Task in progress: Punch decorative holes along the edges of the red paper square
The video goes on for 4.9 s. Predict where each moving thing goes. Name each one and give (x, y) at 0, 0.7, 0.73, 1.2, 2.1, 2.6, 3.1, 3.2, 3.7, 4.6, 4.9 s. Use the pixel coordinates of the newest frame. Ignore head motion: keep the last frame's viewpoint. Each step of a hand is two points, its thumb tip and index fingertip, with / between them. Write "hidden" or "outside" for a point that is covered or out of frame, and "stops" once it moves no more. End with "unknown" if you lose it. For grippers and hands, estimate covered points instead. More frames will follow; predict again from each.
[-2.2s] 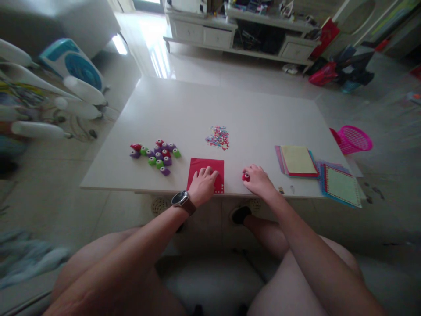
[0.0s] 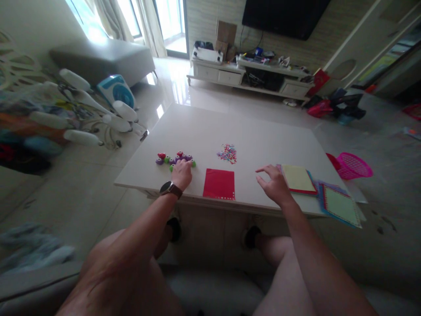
purple craft punch: hidden (207, 170) (211, 172) (232, 183) (241, 187) (241, 189) (240, 189) (239, 188) (239, 189) (236, 190) (236, 191)
left hand: (187, 168)/(192, 168) (206, 169)/(209, 165) (209, 170)/(212, 166) (234, 182)/(228, 178) (224, 197)/(229, 198) (226, 195)/(229, 197) (227, 195)/(229, 197) (227, 195)/(229, 197) (227, 198)/(231, 199) (226, 196)/(231, 194) (226, 197)/(232, 194)
right hand: (258, 177)/(255, 175) (241, 182)/(238, 180) (240, 182)/(236, 179) (232, 189)/(228, 183) (242, 190)/(238, 187) (240, 191)/(238, 189) (239, 192)/(237, 189) (238, 192)/(237, 190) (239, 193)/(236, 189) (236, 190)/(236, 191) (235, 190)/(235, 191)

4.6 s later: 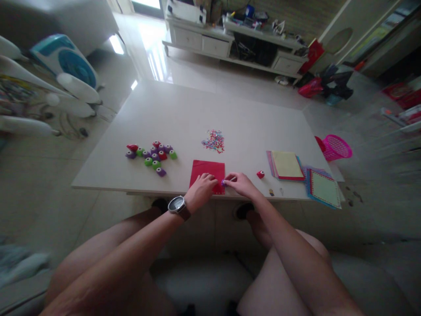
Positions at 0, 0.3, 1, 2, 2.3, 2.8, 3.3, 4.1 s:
purple craft punch: (224, 183) (224, 183) (225, 182) (238, 175) (240, 178) (239, 180) (234, 178) (255, 175)
right hand: (223, 182)/(224, 183) (223, 183)/(223, 183) (223, 184)/(222, 181) (238, 177)/(235, 175) (242, 181)/(238, 179) (237, 183)/(235, 181) (234, 181)/(229, 177) (258, 175)/(254, 174)

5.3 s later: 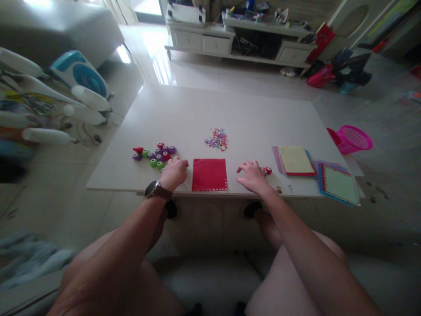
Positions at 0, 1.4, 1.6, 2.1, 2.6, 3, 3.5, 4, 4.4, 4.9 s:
left hand: (182, 171)/(187, 168) (218, 190)/(222, 192) (220, 188)/(223, 191) (221, 191)/(225, 191) (217, 190)/(223, 184) (218, 189)/(224, 184) (220, 191)/(230, 178) (222, 192)/(232, 181) (215, 186)/(227, 175) (215, 188)/(226, 177)
right hand: (238, 177)/(237, 174) (236, 181)/(230, 176) (235, 182)/(230, 178) (234, 183)/(228, 179) (230, 179)/(230, 181) (229, 180)/(228, 181) (229, 179)/(229, 180) (230, 181)/(230, 180) (236, 178)/(235, 175) (240, 178)/(238, 175)

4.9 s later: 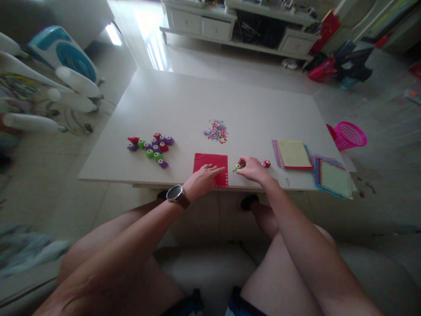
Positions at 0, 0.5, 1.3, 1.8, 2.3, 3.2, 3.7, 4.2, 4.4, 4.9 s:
green craft punch: (237, 168) (237, 173) (239, 170) (260, 160) stops
red craft punch: (164, 147) (164, 147) (164, 147) (164, 147) (164, 147) (164, 147) (164, 147) (167, 148) (168, 148) (185, 156)
left hand: (213, 180)/(225, 169) (212, 179)/(222, 171) (212, 180)/(221, 172) (212, 181)/(221, 172) (203, 168)/(208, 161) (173, 153)/(164, 153) (172, 153)/(165, 152) unknown
right hand: (238, 171)/(237, 168) (239, 177)/(236, 174) (242, 172)/(240, 171) (261, 163)/(260, 158) (245, 166)/(243, 165) (243, 168)/(243, 169) (242, 169)/(241, 170) (241, 170)/(241, 171) stops

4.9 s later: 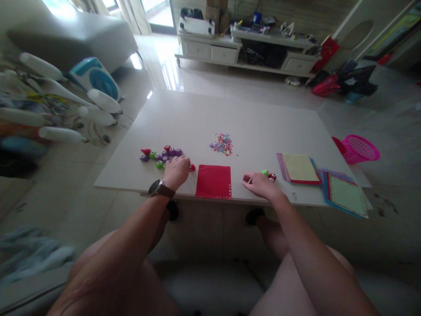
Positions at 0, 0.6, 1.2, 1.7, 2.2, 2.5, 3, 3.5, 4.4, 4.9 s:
red craft punch: (191, 168) (229, 181) (240, 178) (240, 179) (239, 180) stops
left hand: (190, 168)/(191, 167) (227, 185)/(225, 184) (222, 198)/(228, 196) (226, 191)/(227, 193) (227, 191)/(228, 193) (228, 193)/(229, 195) (223, 194)/(228, 190) (221, 196)/(229, 190) (225, 196)/(234, 185) (221, 194)/(232, 183)
right hand: (243, 182)/(242, 183) (228, 186)/(222, 182) (242, 181)/(236, 180) (240, 184)/(237, 181) (237, 185)/(237, 182) (236, 186)/(236, 183) (236, 182)/(237, 183) stops

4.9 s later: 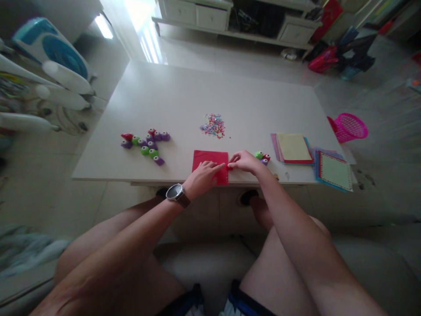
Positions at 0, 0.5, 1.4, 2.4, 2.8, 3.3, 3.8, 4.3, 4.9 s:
red craft punch: (231, 165) (239, 159) hidden (252, 159) stops
left hand: (215, 178)/(226, 166) (213, 179)/(225, 167) (214, 180)/(224, 168) (223, 177)/(230, 168) (218, 162)/(223, 163) (220, 167)/(222, 166) (225, 166)/(227, 158) (230, 166)/(229, 158) (224, 167)/(225, 165)
right hand: (230, 166)/(229, 166) (240, 162)/(237, 161) (241, 164)/(230, 152) (221, 162)/(221, 162) (220, 143)/(222, 142) (221, 147)/(222, 142) (220, 147)/(221, 144) (222, 146)/(224, 145) (221, 149)/(223, 149)

